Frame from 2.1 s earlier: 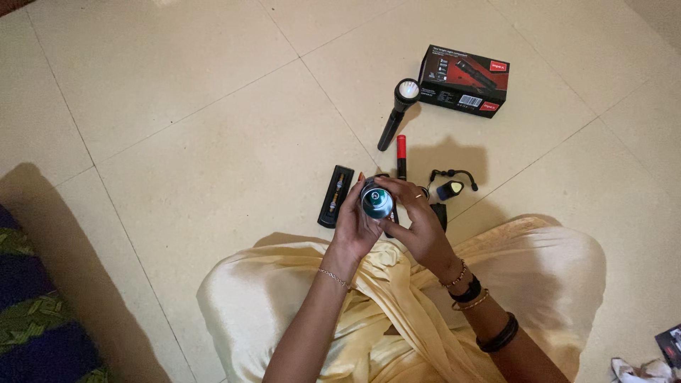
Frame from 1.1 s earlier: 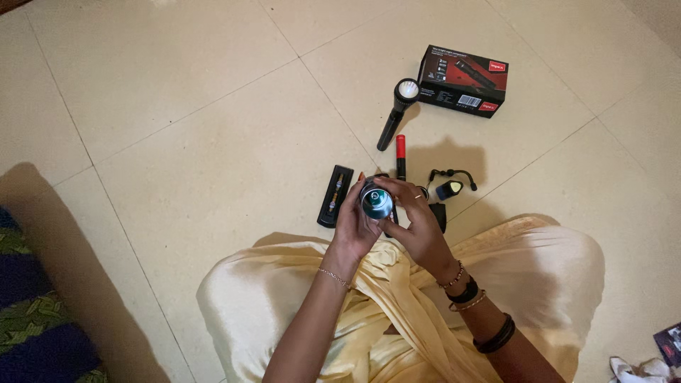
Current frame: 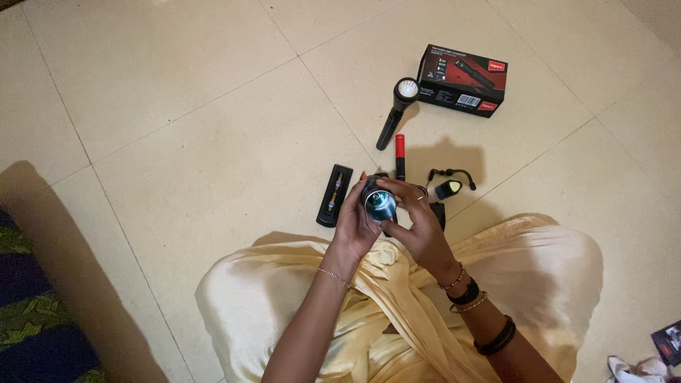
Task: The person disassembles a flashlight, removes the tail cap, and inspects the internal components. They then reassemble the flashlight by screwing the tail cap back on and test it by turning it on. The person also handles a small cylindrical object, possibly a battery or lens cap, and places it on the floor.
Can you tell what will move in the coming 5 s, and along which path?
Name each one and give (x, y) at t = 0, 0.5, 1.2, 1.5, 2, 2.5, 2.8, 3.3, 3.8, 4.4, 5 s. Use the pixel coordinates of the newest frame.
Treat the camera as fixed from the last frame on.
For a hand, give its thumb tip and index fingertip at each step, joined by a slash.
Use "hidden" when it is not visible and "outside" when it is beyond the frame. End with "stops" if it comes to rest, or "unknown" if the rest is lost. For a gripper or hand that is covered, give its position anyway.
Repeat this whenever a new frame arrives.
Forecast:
thick black flashlight body: (379, 200) (379, 201) (409, 188) (420, 184) (412, 187) (380, 201) (382, 200) (390, 200) stops
left hand: (362, 180)/(376, 175) (363, 178)/(380, 179) (362, 177)/(371, 179) (373, 181)/(378, 175) (367, 180)/(374, 178) (361, 180)/(378, 178) (363, 180)/(381, 180) (363, 180)/(375, 179) (370, 177)/(380, 159) (391, 209)/(378, 149) (395, 216)/(384, 149)
right hand: (381, 224)/(381, 183) (380, 225)/(382, 184) (428, 204)/(434, 184) (449, 197)/(439, 184) (430, 202)/(435, 183) (377, 229)/(386, 191) (380, 226)/(390, 187) (388, 232)/(400, 193) (381, 254)/(401, 213) (385, 253)/(408, 210) (382, 254)/(409, 210)

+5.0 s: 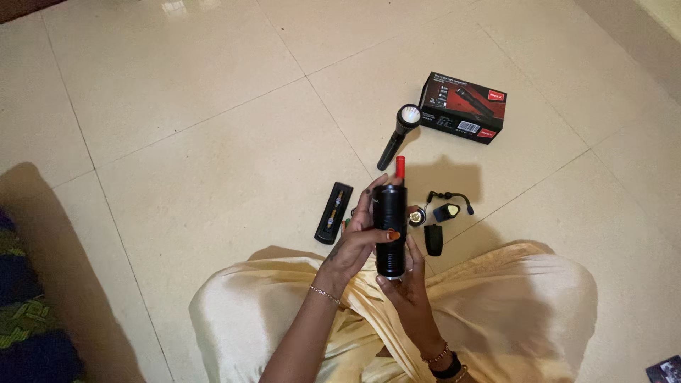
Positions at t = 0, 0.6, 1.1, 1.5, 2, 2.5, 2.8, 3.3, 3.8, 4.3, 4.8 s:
thick black flashlight body: (390, 231) (394, 228) (392, 229) (395, 226) (419, 214) (432, 213) (426, 214) (447, 200) (408, 217) (410, 219) (405, 221)
left hand: (396, 242)/(388, 176) (393, 222)/(383, 185) (376, 204)/(387, 204) (375, 205)/(391, 208) (379, 209)/(387, 211) (415, 231)/(400, 197) (421, 237)/(407, 196) (402, 214)/(396, 190) (381, 208)/(394, 211) (383, 210)/(396, 218) (383, 212)/(398, 219)
right hand: (381, 279)/(409, 236) (384, 277)/(410, 236) (381, 263)/(401, 219) (387, 254)/(403, 215) (423, 225)/(435, 205) (467, 214)/(435, 211) (452, 215)/(426, 217) (469, 210)/(462, 193) (396, 243)/(417, 204) (398, 243)/(417, 205) (393, 247)/(412, 209)

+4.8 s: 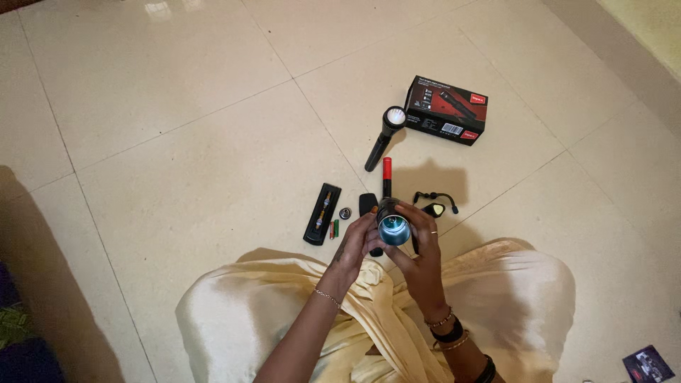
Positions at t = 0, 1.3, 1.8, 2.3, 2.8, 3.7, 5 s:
thick black flashlight body: (393, 221) (432, 162) (430, 163) (430, 166) (442, 174) stops
small blue object with pale triangular top: (434, 211) (434, 211) (434, 211) (434, 211) (434, 211) (434, 211) (388, 203)
left hand: (371, 211)/(386, 218) (365, 207)/(378, 208) (365, 208)/(379, 208) (365, 207)/(379, 210) (363, 206)/(376, 207) (383, 226)/(386, 229) (408, 196)/(420, 198)
right hand: (382, 245)/(399, 208) (432, 160)/(446, 147) (428, 162)/(443, 149) (428, 166)/(443, 153) (440, 174)/(468, 153) (399, 256)/(400, 244) (405, 238)/(407, 228)

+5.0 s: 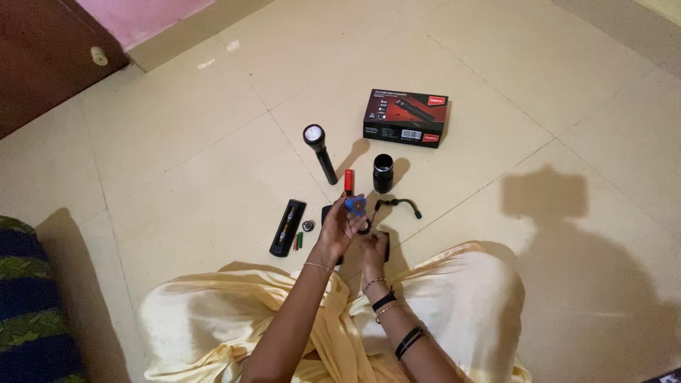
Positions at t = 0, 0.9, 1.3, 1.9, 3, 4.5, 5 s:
small blue object with pale triangular top: (355, 205) (385, 205) (383, 210) (388, 212) stops
left hand: (343, 197)/(361, 198) (390, 214)/(386, 196) (387, 218)/(385, 202) (392, 219)/(389, 200) (390, 216)/(388, 196) (390, 221)/(385, 201) (391, 220)/(385, 200)
right hand: (364, 238)/(368, 229) (338, 246)/(335, 242) (336, 246)/(334, 242) (337, 244)/(333, 242) (332, 246)/(326, 243) (334, 254)/(329, 251) (333, 253)/(329, 249)

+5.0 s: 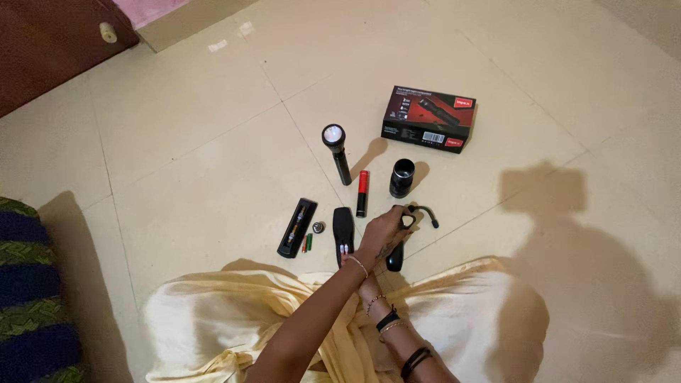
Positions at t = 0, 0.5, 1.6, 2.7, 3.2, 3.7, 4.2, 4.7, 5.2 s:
left hand: (410, 232)/(405, 210) (410, 233)/(403, 213) (409, 234)/(403, 211) (349, 261)/(340, 252) (310, 241)/(306, 239) (252, 205)/(259, 199) (257, 203)/(263, 198) (295, 216)/(309, 212) (290, 221)/(300, 209)
right hand: (345, 259)/(341, 255) (347, 259)/(342, 255) (350, 257)/(345, 254) (367, 256)/(365, 252) (364, 264)/(362, 258) (317, 234)/(321, 220) (307, 222)/(310, 213) (300, 225)/(301, 209) (304, 223)/(307, 205)

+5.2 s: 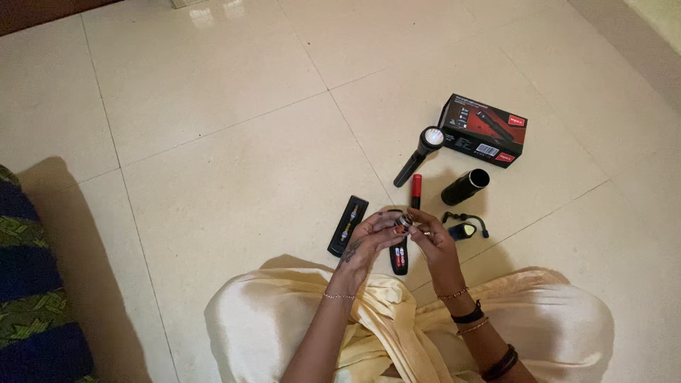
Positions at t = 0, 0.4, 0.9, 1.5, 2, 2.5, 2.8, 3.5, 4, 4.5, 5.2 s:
left hand: (397, 227)/(400, 215) (393, 222)/(404, 211) (387, 215)/(402, 215) (387, 211)/(402, 220) (394, 219)/(400, 226) (398, 222)/(402, 221) (398, 223)/(405, 218) (393, 221)/(404, 220) (394, 223)/(406, 220) (398, 225)/(405, 220) (399, 225)/(407, 229)
right hand: (411, 230)/(410, 211) (407, 228)/(410, 208) (407, 231)/(405, 212) (415, 225)/(406, 227) (423, 223)/(407, 228) (421, 225)/(403, 225) (421, 227)/(401, 217) (413, 230)/(404, 214) (412, 231)/(403, 214) (418, 227)/(402, 213) (421, 225)/(405, 224)

